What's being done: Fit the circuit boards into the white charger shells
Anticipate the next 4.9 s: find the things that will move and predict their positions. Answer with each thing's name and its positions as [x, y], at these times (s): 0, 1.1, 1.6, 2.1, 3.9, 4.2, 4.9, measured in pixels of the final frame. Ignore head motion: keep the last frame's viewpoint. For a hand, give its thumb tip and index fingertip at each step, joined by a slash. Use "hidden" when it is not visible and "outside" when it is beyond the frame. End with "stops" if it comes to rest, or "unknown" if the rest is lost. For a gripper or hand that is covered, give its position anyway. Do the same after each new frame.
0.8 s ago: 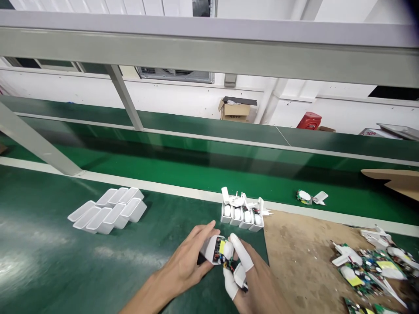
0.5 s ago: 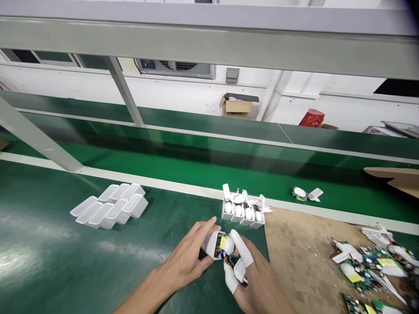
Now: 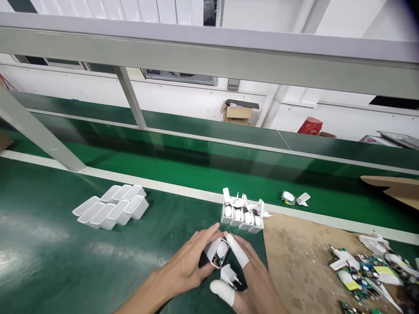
white charger shell: [215, 251] [215, 245] [217, 246] [219, 255] [215, 214] stops
circuit board with white plug cap: [221, 252] [217, 243] [217, 243] hidden [216, 209] stops
green circuit board with white pad and plug cap: [289, 198] [289, 198] [289, 198] [289, 198] [321, 284] [311, 304] [311, 304]
left hand: [212, 262]/[217, 224] [210, 251]/[207, 213] [209, 249]/[210, 214] [220, 269]/[207, 231] [324, 304]/[348, 280] [303, 276]/[307, 239] [214, 223]/[209, 198]
right hand: [226, 272]/[228, 236] [233, 257]/[215, 248] [228, 256]/[217, 250] [224, 250]/[209, 253] unknown

